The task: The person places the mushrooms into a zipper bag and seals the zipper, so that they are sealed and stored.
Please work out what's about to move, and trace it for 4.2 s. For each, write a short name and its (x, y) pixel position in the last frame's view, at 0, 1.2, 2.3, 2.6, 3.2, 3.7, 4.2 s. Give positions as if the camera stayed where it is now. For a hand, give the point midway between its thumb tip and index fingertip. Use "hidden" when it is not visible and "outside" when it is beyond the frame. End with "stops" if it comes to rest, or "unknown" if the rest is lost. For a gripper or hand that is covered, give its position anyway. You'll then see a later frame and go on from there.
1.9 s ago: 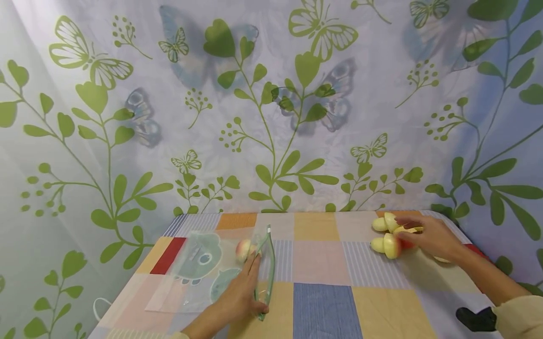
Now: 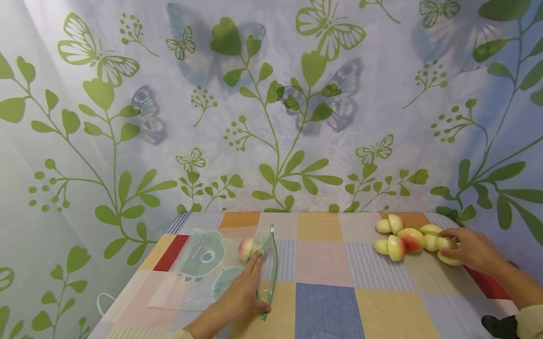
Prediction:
yellow toy mushroom with red-tipped cap: (435, 239) (442, 238) (389, 232) (379, 236) (355, 242) (334, 242) (311, 242)
right hand: (447, 246) (452, 234) (401, 231) (391, 235) (368, 240) (345, 240) (323, 242)

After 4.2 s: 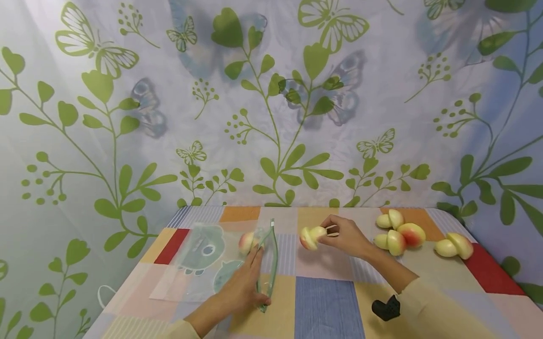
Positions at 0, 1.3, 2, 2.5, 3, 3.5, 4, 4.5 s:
yellow toy mushroom with red-tipped cap: (312, 236) (278, 242) (274, 245) (267, 243) (264, 244) (259, 242) (254, 243) (259, 244)
right hand: (323, 236) (288, 242) (281, 244) (275, 244) (274, 243) (273, 244) (270, 246) (277, 243)

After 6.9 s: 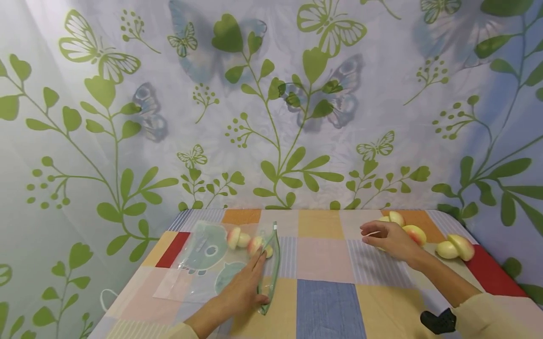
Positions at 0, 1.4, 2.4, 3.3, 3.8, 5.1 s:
yellow toy mushroom with red-tipped cap: (456, 248) (456, 248) (453, 248) (453, 241) (444, 230) (404, 219)
right hand: (366, 236) (441, 225) (462, 235) (466, 234) (457, 223) (412, 214)

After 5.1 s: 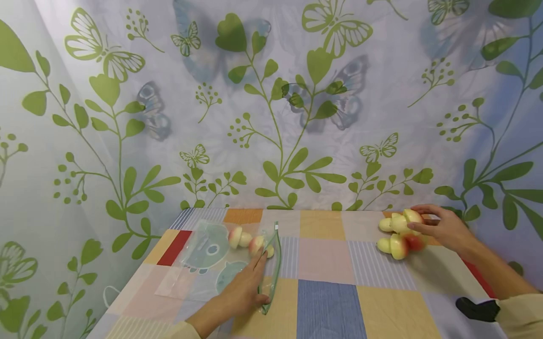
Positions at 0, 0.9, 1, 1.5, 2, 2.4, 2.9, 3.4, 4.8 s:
yellow toy mushroom with red-tipped cap: (406, 222) (368, 229) (364, 230) (349, 231) (341, 232) (329, 232) (307, 240) (288, 245) (270, 253)
right hand: (415, 217) (376, 224) (372, 226) (356, 227) (347, 229) (335, 231) (313, 239) (294, 245) (276, 251)

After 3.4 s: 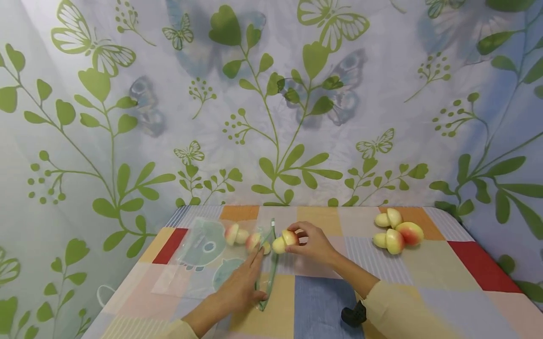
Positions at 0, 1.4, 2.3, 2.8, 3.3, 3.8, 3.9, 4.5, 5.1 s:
yellow toy mushroom with red-tipped cap: (285, 242) (267, 250) (254, 251) (250, 250) stops
right hand: (290, 242) (273, 247) (266, 250) (266, 252) (272, 252) (278, 248) (280, 247) (293, 243) (313, 239)

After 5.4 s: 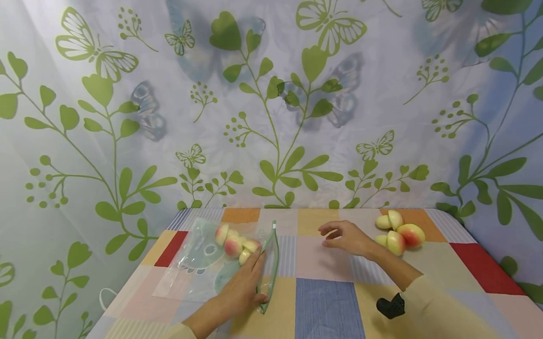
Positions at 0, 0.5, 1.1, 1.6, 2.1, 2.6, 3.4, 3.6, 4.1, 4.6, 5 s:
yellow toy mushroom with red-tipped cap: (392, 243) (392, 243) (392, 243) (392, 243) (392, 243) (388, 242) (384, 240) (382, 237) (373, 234) (362, 234) (350, 237)
right hand: (324, 238) (342, 232) (360, 228) (374, 228) (390, 232) (392, 241) (390, 240) (388, 237) (380, 235) (368, 235) (357, 236)

